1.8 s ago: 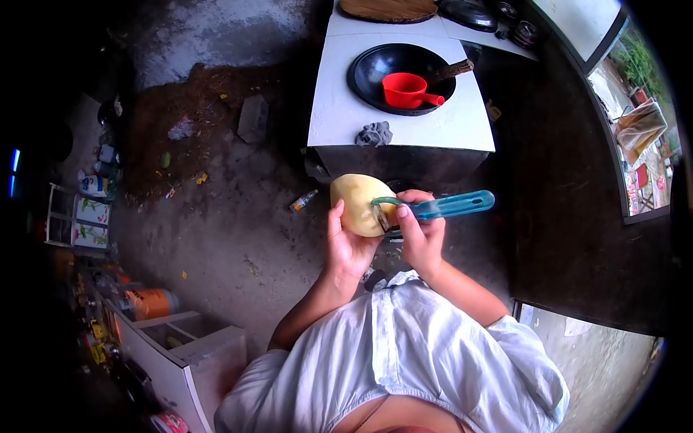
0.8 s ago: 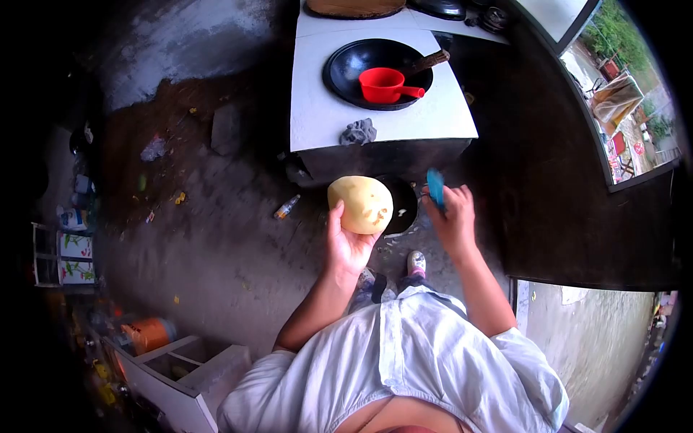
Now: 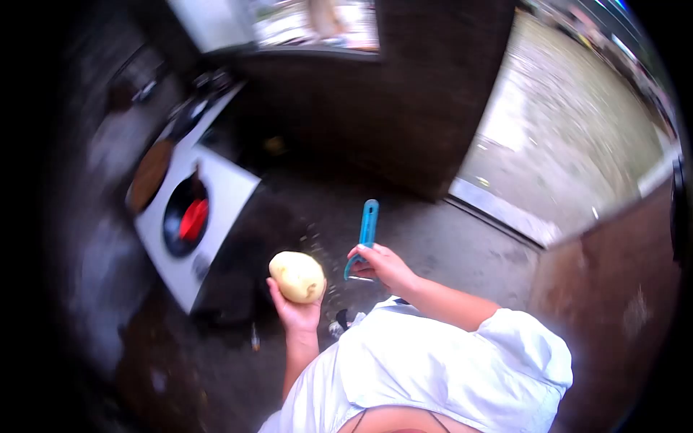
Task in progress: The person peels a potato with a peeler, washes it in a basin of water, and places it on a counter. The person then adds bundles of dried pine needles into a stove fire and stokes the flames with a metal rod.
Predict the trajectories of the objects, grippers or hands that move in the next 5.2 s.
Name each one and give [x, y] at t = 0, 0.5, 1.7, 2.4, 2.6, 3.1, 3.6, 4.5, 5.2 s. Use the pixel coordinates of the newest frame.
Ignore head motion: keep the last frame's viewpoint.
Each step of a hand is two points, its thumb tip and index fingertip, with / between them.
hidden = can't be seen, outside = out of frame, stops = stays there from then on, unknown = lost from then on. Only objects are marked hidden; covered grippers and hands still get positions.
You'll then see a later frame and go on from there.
peeled potato: [297, 277] [528, 186] [519, 65] [463, 57] [459, 57] [437, 68] [434, 72] [444, 70] [443, 73]
teal vegetable peeler: [365, 238] [577, 227] [546, 66] [443, 32] [433, 42] [430, 45] [426, 49] [435, 62] [436, 60]
left hand: [266, 281]/[288, 262] [514, 161]/[530, 175] [508, 59]/[514, 60] [459, 57]/[455, 57] [458, 58]/[452, 58] [432, 68]/[428, 70] [431, 74]/[427, 75] [441, 74]/[436, 72] [441, 77]/[435, 74]
right hand: [360, 246]/[352, 256] [569, 221]/[570, 215] [546, 63]/[542, 62] [446, 34]/[441, 33] [433, 42]/[428, 41] [430, 44]/[427, 45] [431, 50]/[422, 52] [431, 66]/[431, 70] [433, 63]/[426, 67]

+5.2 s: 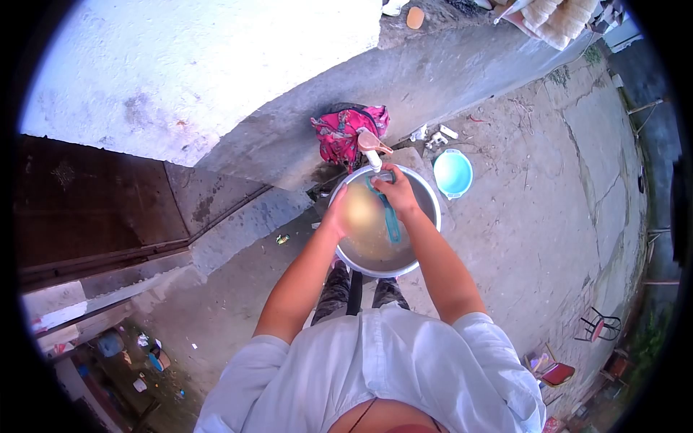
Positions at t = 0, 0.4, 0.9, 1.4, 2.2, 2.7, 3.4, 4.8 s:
peeled potato: [358, 209] [373, 196] [378, 186] [370, 181] [376, 203] [380, 199] [375, 199] [371, 199]
teal vegetable peeler: [388, 210] [404, 211] [380, 221] [372, 216] [395, 183] [414, 46] [395, 35] [395, 35]
left hand: [344, 184]/[367, 190] [360, 175]/[374, 177] [386, 183]/[371, 163] [371, 172]/[359, 159] [375, 182]/[384, 187] [367, 187]/[381, 186] [361, 181]/[375, 180] [368, 181]/[373, 175]
right hand: [373, 182]/[379, 168] [396, 184]/[399, 183] [394, 172]/[378, 175] [389, 167]/[372, 171] [389, 179]/[397, 170] [417, 52]/[430, 28] [435, 55]/[432, 49] [380, 174]/[379, 170]

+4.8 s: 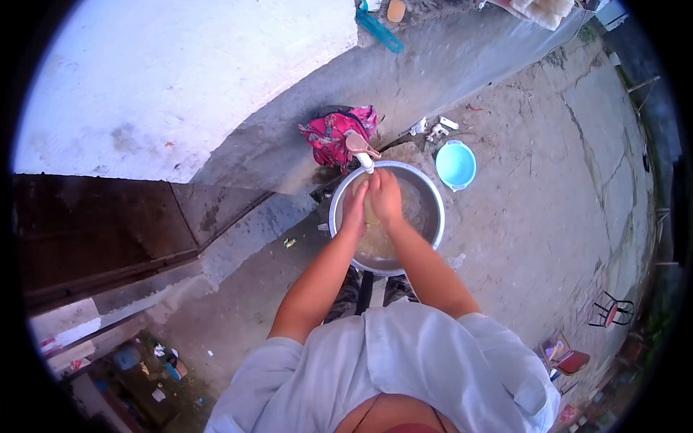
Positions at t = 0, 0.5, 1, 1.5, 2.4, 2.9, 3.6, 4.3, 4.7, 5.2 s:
peeled potato: [368, 200] [365, 191] [385, 192] [387, 192] [370, 191] [368, 209] [380, 235] [375, 230] [366, 221] [368, 224]
teal vegetable peeler: [378, 31] [378, 31] [378, 31] [378, 31] [378, 31] [378, 30] [387, 221] [370, 202] [367, 193] [374, 200]
left hand: [363, 182]/[369, 175] [365, 175]/[363, 169] [376, 169]/[380, 165] [385, 178]/[381, 167] [357, 168]/[370, 163] [351, 194]/[368, 192] [366, 211]/[387, 216] [390, 229]/[388, 212] [376, 211]/[381, 206] [377, 206]/[389, 209]
right hand: [374, 175]/[374, 170] [374, 169]/[376, 164] [390, 175]/[395, 173] [401, 166]/[391, 174] [370, 189]/[367, 175] [399, 32]/[393, 42] [417, 226]/[414, 232] [366, 179]/[373, 183] [370, 184]/[365, 175] [369, 185]/[379, 178]

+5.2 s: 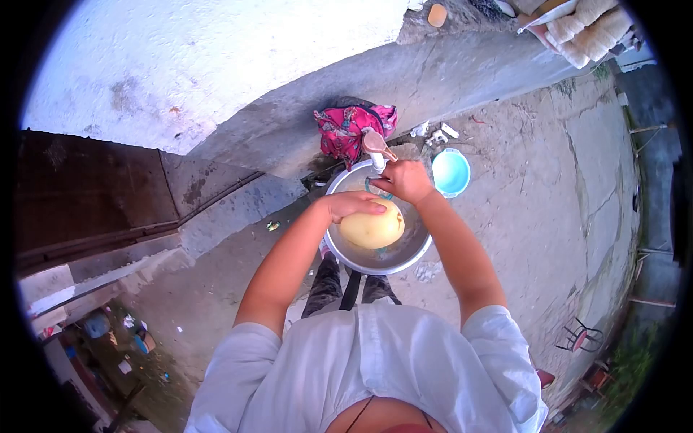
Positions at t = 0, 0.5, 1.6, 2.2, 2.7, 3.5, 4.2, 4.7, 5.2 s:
peeled potato: [371, 224] [370, 221] [370, 216] [361, 251] [223, 263] [93, 180] [94, 125] outside outside
teal vegetable peeler: [380, 201] [377, 206] [377, 202] [361, 224] [218, 237] [96, 175] [221, 41] outside hidden
left hand: [384, 209]/[393, 212] [382, 204]/[390, 210] [380, 197]/[390, 204] [368, 233]/[378, 231] [209, 253]/[224, 242] [83, 182]/[92, 167] [84, 129]/[92, 122] outside outside
right hand: [377, 185]/[387, 179] [379, 186]/[381, 181] [387, 183]/[369, 174] [372, 147]/[382, 140] [342, 158]/[373, 144] [100, 168]/[102, 172] [222, 31]/[220, 38] outside unknown

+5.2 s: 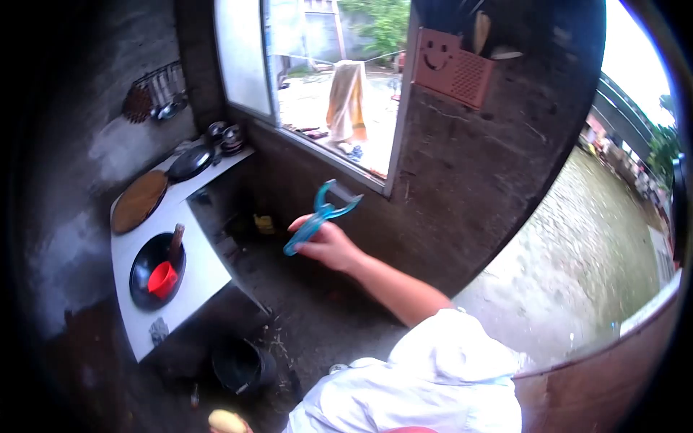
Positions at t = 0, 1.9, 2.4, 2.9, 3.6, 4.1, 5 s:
peeled potato: [227, 422] [234, 373] outside hidden hidden hidden hidden
left hand: [205, 406]/[214, 396] [209, 379]/[218, 366] outside unknown
right hand: [298, 248]/[295, 229] [308, 207]/[314, 213] [199, 401]/[200, 410] [202, 399]/[204, 399] [112, 421]/[114, 421] [113, 398]/[116, 397] unknown

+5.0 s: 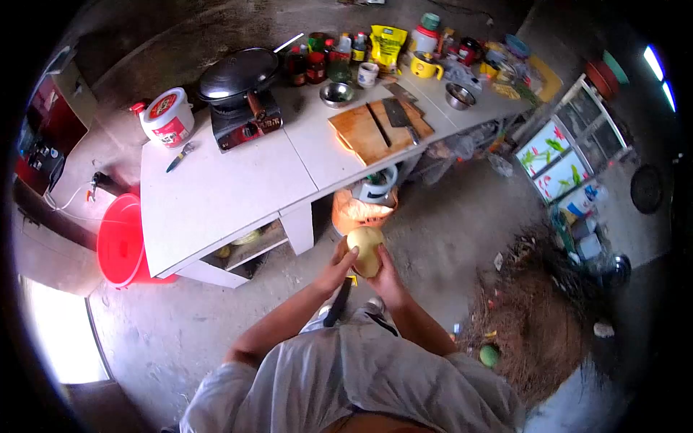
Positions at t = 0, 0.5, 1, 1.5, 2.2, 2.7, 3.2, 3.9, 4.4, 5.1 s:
peeled potato: [366, 250] [363, 133] [366, 141] hidden hidden hidden hidden hidden hidden hidden
left hand: [355, 249]/[348, 235] [271, 285]/[278, 283] [329, 380]/[330, 371] outside outside outside unknown
right hand: [381, 246]/[366, 239] [358, 124]/[369, 125] [307, 174]/[308, 164] [290, 351]/[296, 347] outside outside outside outside outside outside

